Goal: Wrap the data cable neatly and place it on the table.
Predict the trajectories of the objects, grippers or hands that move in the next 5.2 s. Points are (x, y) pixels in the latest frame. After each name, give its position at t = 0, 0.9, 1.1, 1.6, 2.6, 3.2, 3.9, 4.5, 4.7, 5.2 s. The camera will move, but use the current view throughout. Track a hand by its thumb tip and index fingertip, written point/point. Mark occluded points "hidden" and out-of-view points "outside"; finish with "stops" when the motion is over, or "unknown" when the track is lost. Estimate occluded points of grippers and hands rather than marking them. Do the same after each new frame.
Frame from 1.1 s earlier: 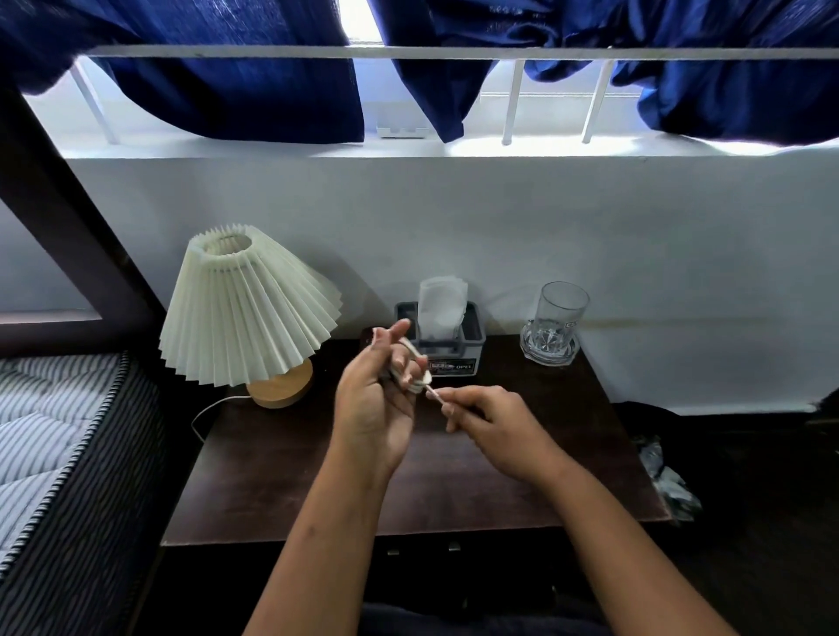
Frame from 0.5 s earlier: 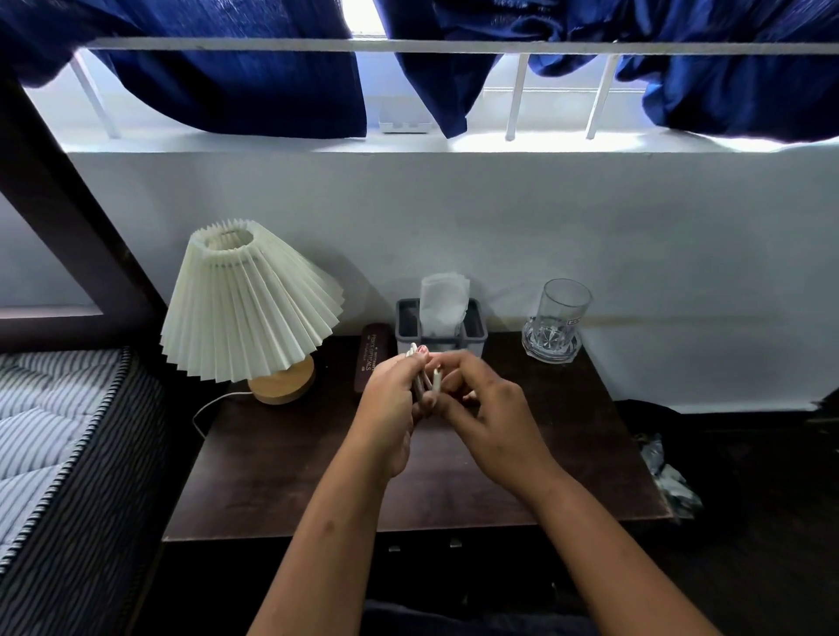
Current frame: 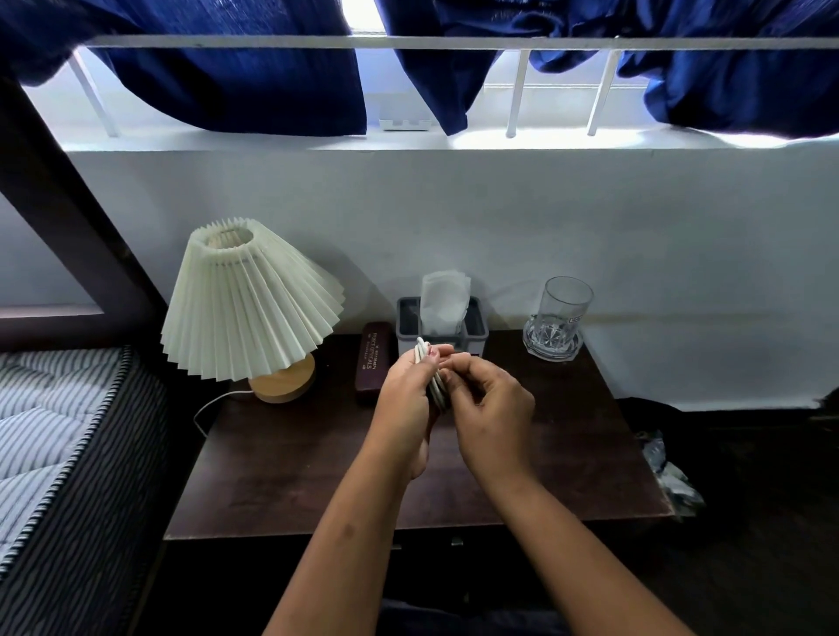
white data cable: (431, 371) (431, 362) (426, 352) (445, 355) (481, 375) (469, 376) (454, 374) (440, 360) (433, 363) (446, 376)
left hand: (436, 350)/(461, 351) (414, 337)/(440, 344) (395, 331)/(417, 338) (412, 335)/(441, 342) (456, 365)/(465, 385) (445, 370)/(450, 391) (426, 368)/(431, 389) (409, 347)/(433, 354) (398, 342)/(423, 350) (405, 326)/(439, 348)
right hand: (447, 371)/(433, 361) (423, 385)/(424, 379) (454, 347)/(442, 347) (467, 358)/(464, 336) (475, 366)/(496, 359) (472, 387)/(478, 379) (465, 365)/(457, 371) (470, 379)/(447, 344) (467, 394)/(439, 353) (491, 428)/(448, 378)

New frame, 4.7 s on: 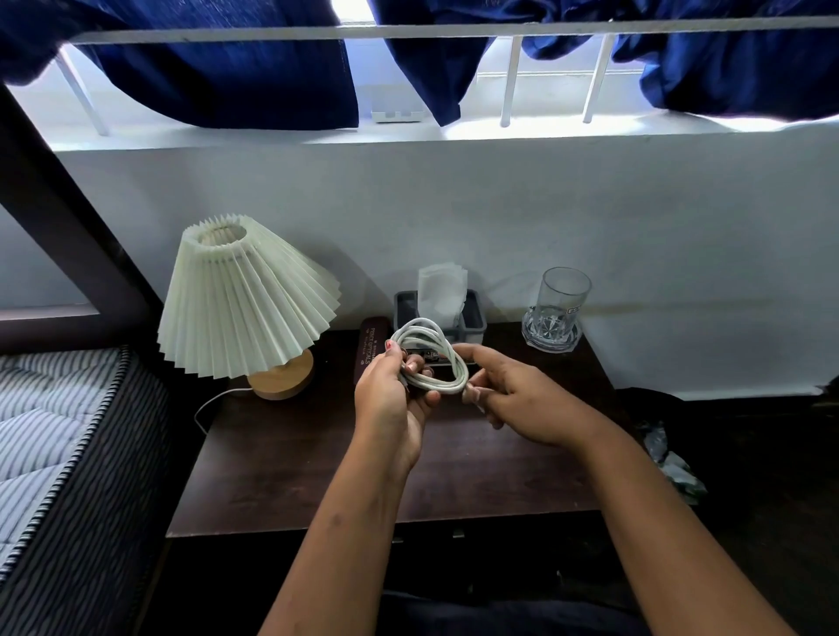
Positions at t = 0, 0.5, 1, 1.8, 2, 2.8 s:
white data cable: (430, 357) (443, 369) (475, 372) (508, 357) (508, 356) (494, 338)
left hand: (394, 336)/(419, 343) (400, 319)/(434, 341) (446, 355)/(470, 358) (501, 361)/(498, 359) (518, 376)/(497, 349) (495, 402)/(490, 355)
right hand: (464, 387)/(435, 346) (488, 421)/(445, 371) (485, 362)/(473, 376) (525, 367)/(519, 353) (529, 374)/(525, 364) (503, 375)/(512, 367)

